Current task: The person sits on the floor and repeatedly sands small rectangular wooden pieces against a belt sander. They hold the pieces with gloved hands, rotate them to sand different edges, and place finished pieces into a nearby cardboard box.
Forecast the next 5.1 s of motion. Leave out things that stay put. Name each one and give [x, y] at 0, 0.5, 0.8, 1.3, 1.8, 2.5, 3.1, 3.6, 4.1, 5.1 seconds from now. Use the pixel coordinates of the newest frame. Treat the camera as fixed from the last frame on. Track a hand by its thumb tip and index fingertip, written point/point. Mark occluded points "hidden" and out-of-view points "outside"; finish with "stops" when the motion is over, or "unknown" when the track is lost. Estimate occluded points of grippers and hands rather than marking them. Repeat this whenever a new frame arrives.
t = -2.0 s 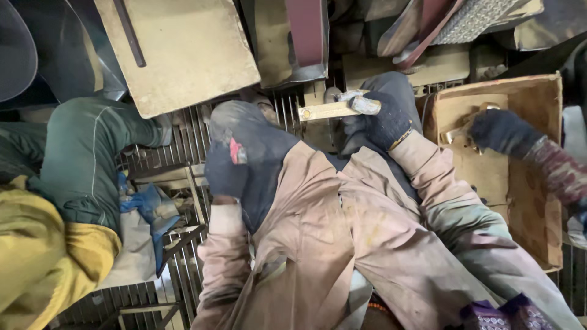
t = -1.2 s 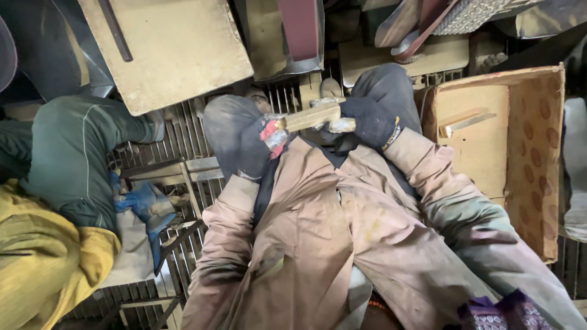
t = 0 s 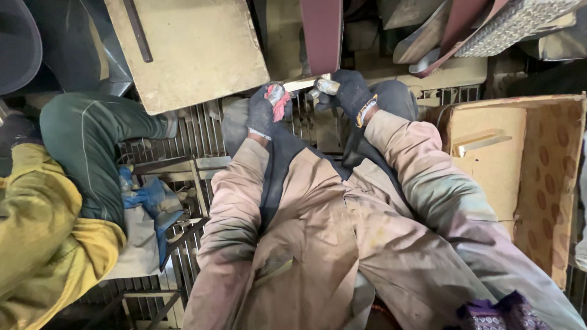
pale gold rectangular handle piece: [301, 84] [309, 81] [315, 82] [326, 78] [329, 100] [301, 94] [301, 83] stops
left hand: [275, 89]/[280, 91] [279, 86]/[285, 86] [284, 81]/[293, 83] [293, 84]/[297, 76] [296, 106]/[299, 102] [270, 100]/[272, 95] [274, 91]/[276, 87] [273, 87]/[279, 88] [275, 88]/[278, 83] [278, 87]/[286, 86]
right hand: [321, 80]/[320, 85] [327, 76]/[324, 80] [331, 77]/[326, 78] [339, 77]/[333, 74] [347, 108]/[341, 99] [317, 104]/[316, 97] [315, 85]/[312, 86] [316, 84]/[314, 87] [317, 86]/[314, 87] [323, 83]/[320, 85]

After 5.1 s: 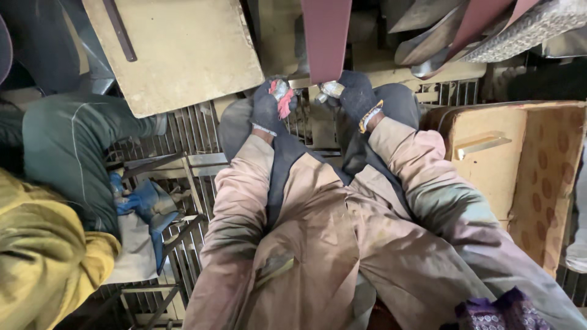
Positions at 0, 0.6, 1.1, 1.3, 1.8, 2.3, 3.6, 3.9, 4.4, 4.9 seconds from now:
pale gold rectangular handle piece: [302, 82] [314, 83] [317, 80] [317, 84] [320, 76] [322, 77] [333, 74] [331, 75] [332, 75] [326, 75]
left hand: [276, 84]/[284, 83] [280, 85]/[280, 74] [282, 85]/[287, 80] [285, 84]/[287, 81] [285, 84]/[288, 78] [287, 84]/[291, 80] [300, 76]/[303, 71] [302, 78]/[311, 72] [297, 68]/[309, 64] [291, 71]/[306, 73]
right hand: [325, 83]/[322, 84] [330, 85]/[327, 87] [333, 87]/[331, 89] [333, 85]/[331, 86] [336, 84]/[334, 86] [337, 81]/[334, 85] [352, 73]/[349, 64] [351, 71]/[348, 67] [349, 70]/[343, 68] [346, 71]/[342, 64]

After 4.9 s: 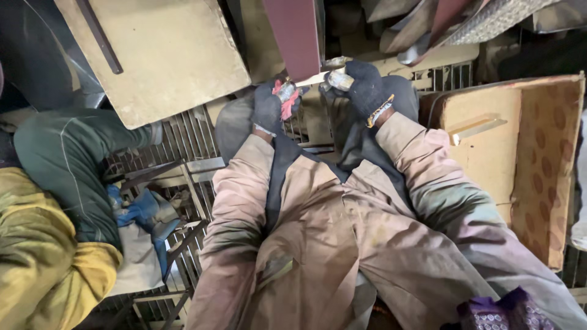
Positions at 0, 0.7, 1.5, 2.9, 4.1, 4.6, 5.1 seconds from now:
pale gold rectangular handle piece: [316, 80] [316, 83] [341, 124] [335, 128] [345, 134] [511, 151] [520, 180]
left hand: [281, 77]/[297, 78] [280, 84]/[287, 79] [320, 153]/[322, 149] [309, 151]/[313, 141] [305, 143]/[306, 131] [308, 142]/[309, 135] [314, 146]/[313, 141]
right hand: [333, 76]/[328, 69] [332, 79]/[327, 71] [358, 110]/[364, 100] [357, 115]/[357, 101] [368, 126]/[364, 113] [544, 156]/[529, 140] [423, 125]/[419, 108]

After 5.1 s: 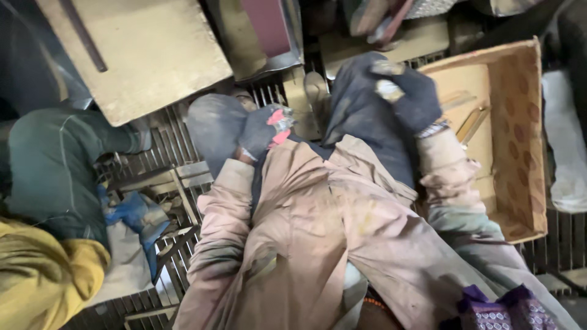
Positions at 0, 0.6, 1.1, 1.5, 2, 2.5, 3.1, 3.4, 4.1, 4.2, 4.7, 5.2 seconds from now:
pale gold rectangular handle piece: hidden hidden hidden [128, 51] [128, 51] [128, 51] [128, 51] [128, 46] [166, 99] [171, 110] [244, 137] [304, 148]
left hand: [286, 121]/[285, 116] [288, 117]/[288, 113] [289, 118]/[286, 116] [290, 117]/[285, 113] [284, 118]/[283, 116] [243, 109]/[243, 93] [146, 84]/[140, 85] [139, 69]/[135, 71] [178, 126]/[175, 118] [179, 139]/[180, 132] [229, 158]/[235, 158] [269, 153]/[275, 151]
right hand: [381, 84]/[377, 68] [341, 63]/[346, 54] [336, 58]/[343, 48] [338, 55]/[343, 45] [341, 55]/[347, 45] [344, 54]/[352, 46] [343, 55]/[351, 50] [341, 57]/[351, 53] [342, 54]/[349, 48] [342, 52]/[349, 47] [344, 62]/[345, 54] [323, 152]/[304, 127]

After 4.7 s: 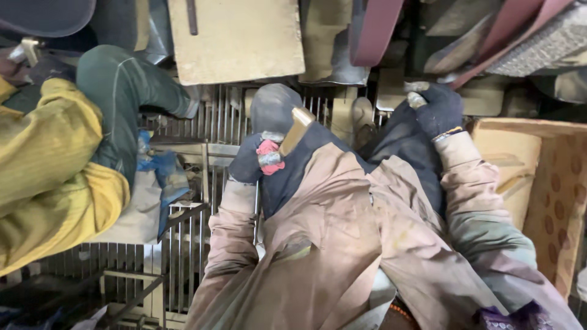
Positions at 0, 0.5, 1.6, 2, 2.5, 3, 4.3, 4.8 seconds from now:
pale gold rectangular handle piece: [294, 133] [352, 156] [347, 125] [344, 83] [338, 79] [339, 78] [366, 78] [359, 100]
left hand: [273, 148]/[278, 150] [312, 154]/[317, 155] [308, 118]/[315, 130] [315, 83]/[314, 89] [312, 79]/[315, 82] [315, 78]/[318, 80] [337, 83]/[337, 79] [323, 99]/[327, 101]
right hand: [408, 94]/[411, 89] [373, 162]/[361, 136] [366, 138]/[362, 127] [360, 87]/[352, 88] [356, 80]/[352, 81] [359, 80]/[355, 79] [374, 83]/[371, 79] [376, 120]/[375, 109]

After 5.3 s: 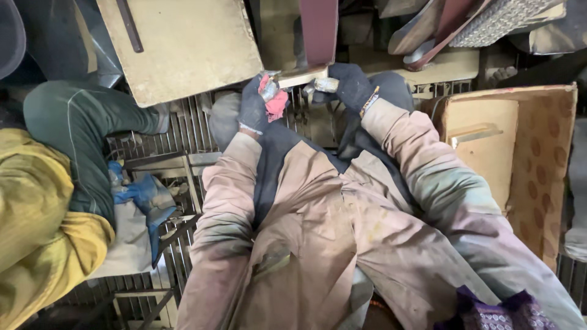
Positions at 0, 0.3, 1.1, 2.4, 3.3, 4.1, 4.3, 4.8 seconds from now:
pale gold rectangular handle piece: [302, 78] [300, 79] [298, 76] [302, 75] [315, 76] [320, 75] [320, 81] [331, 96]
left hand: [269, 81]/[276, 81] [273, 84]/[274, 86] [273, 80]/[276, 76] [281, 80]/[283, 76] [287, 78]/[286, 69] [292, 79]/[291, 75] [291, 81]/[293, 76] [295, 105]/[296, 105]
right hand: [320, 83]/[313, 80] [316, 82]/[312, 84] [318, 76]/[315, 77] [322, 79]/[320, 79] [329, 81]/[327, 81] [332, 81]/[329, 81] [332, 81]/[330, 79] [344, 105]/[347, 93]

